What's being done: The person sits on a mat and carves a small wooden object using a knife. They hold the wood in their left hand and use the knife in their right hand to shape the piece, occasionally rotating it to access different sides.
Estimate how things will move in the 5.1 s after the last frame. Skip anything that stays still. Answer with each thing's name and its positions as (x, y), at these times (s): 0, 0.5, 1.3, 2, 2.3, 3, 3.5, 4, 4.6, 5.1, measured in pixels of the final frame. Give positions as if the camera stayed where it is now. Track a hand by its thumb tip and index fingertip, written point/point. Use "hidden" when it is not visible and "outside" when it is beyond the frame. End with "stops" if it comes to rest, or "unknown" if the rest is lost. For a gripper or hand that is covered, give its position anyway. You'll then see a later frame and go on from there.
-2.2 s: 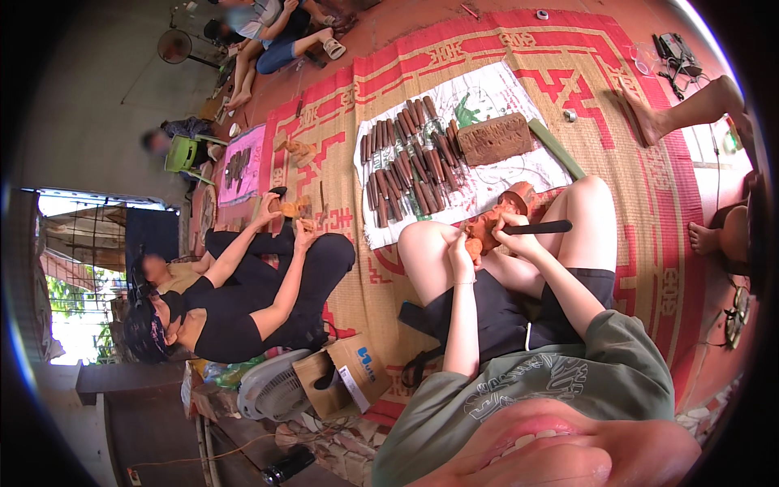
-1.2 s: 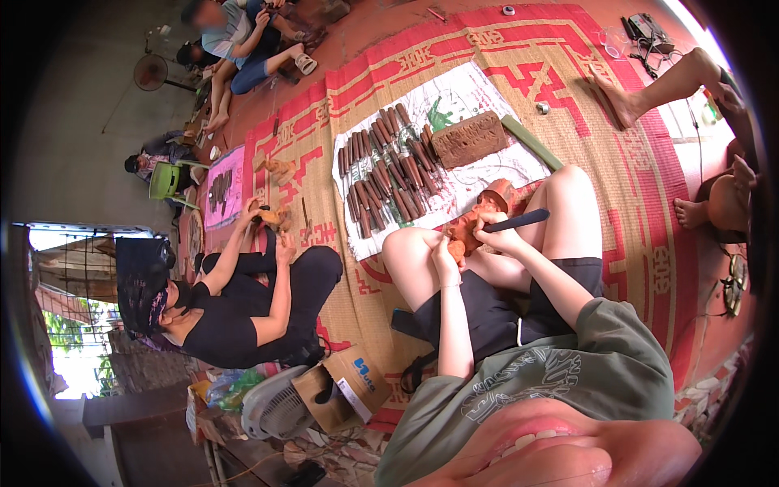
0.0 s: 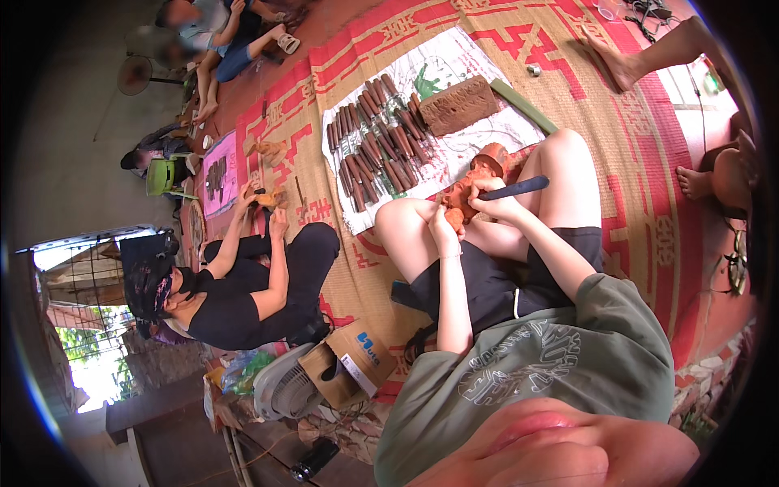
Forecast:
dark-handled carving knife: (509, 191) (534, 174) (535, 172) (513, 173) (504, 171) (484, 150) (481, 161) (483, 157) (485, 164) (488, 158)
left hand: (438, 205)/(451, 210) (436, 205)/(450, 206) (454, 206)/(469, 215) (458, 209)/(470, 217) (459, 209)/(470, 217) (462, 210)/(472, 217) stops
right hand: (474, 199)/(479, 198) (490, 177)/(497, 176) (491, 175)/(497, 173) (480, 199)/(482, 192) (480, 201)/(479, 195) (477, 187)/(477, 176) (473, 196)/(475, 187) (475, 193)/(480, 188) (475, 198)/(478, 192) (476, 189)/(478, 180)

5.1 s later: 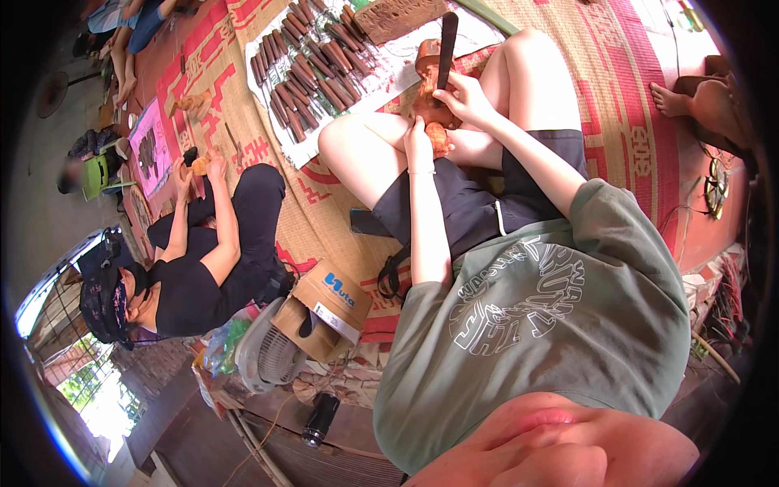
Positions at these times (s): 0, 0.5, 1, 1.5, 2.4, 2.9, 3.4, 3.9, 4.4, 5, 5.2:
dark-handled carving knife: (446, 56) (449, 53) (443, 57) (442, 49) (440, 55) (441, 51) (440, 58) (457, 44) (460, 37) (448, 40) (445, 41)
right hand: (435, 91)/(436, 81) (435, 88)/(436, 82) (434, 92)/(433, 84) (431, 87)/(429, 81) (430, 89)/(427, 85) (431, 88)/(431, 83) (431, 92)/(430, 87) (439, 78)/(439, 71) (443, 74)/(440, 68) (437, 77)/(437, 73) (436, 79)/(434, 72)

